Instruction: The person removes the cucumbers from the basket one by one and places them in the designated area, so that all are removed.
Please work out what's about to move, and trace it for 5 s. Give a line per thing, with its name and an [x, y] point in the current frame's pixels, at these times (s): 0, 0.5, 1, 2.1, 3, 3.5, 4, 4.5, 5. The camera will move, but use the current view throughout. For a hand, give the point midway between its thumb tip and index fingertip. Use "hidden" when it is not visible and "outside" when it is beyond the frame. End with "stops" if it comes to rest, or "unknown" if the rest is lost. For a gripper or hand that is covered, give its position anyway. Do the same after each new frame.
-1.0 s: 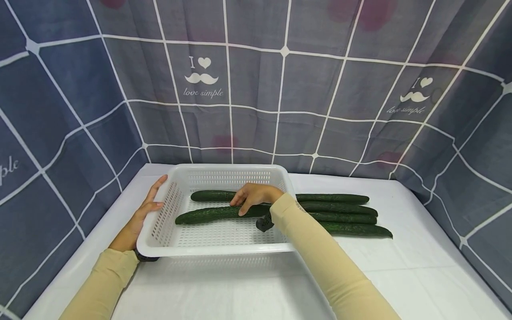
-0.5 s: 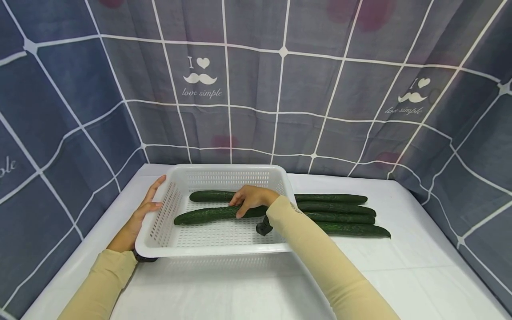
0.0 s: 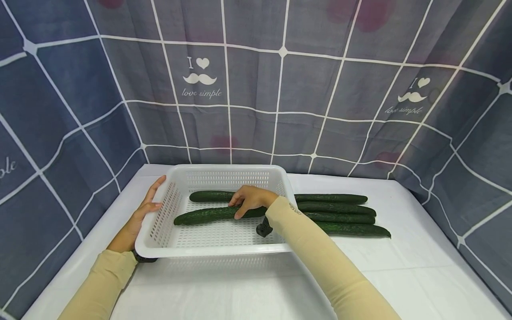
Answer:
bumpy dark green cucumber: [224, 212] [224, 210] [223, 205] [224, 199] [253, 202] [275, 206] [292, 212] [303, 216] [314, 218]
right hand: [228, 215] [227, 212] [224, 206] [236, 200] [269, 204] [289, 209] [303, 216] [313, 220] [322, 223]

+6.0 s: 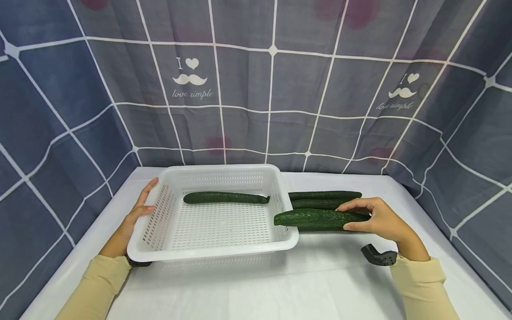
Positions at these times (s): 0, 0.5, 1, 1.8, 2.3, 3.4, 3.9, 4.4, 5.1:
bumpy dark green cucumber: [330, 217] [342, 219] [342, 225] [339, 233] stops
right hand: [340, 221] [353, 223] [359, 229] [345, 238] [344, 244] [341, 226] [333, 214] [318, 204] [295, 194]

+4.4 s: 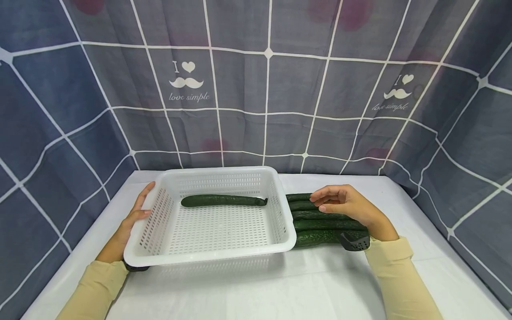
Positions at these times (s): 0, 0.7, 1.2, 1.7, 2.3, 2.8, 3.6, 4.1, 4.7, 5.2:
right hand: [315, 206] [292, 196] [276, 187] [259, 174] [241, 168] [228, 174] [224, 188] [224, 195] [224, 204] [224, 206]

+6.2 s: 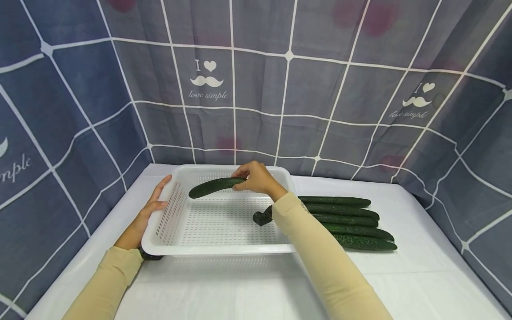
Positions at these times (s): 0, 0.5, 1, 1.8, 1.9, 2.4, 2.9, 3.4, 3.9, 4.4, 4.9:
smoother dark green cucumber: [231, 182] [234, 175] [241, 172] [269, 179] [274, 183] [297, 196] [317, 206] [335, 217] [351, 227] [359, 237] [356, 243]
right hand: [229, 185] [233, 178] [244, 174] [278, 182] [283, 185] [305, 199] [325, 210] [343, 219] [363, 232] [378, 241] [370, 249]

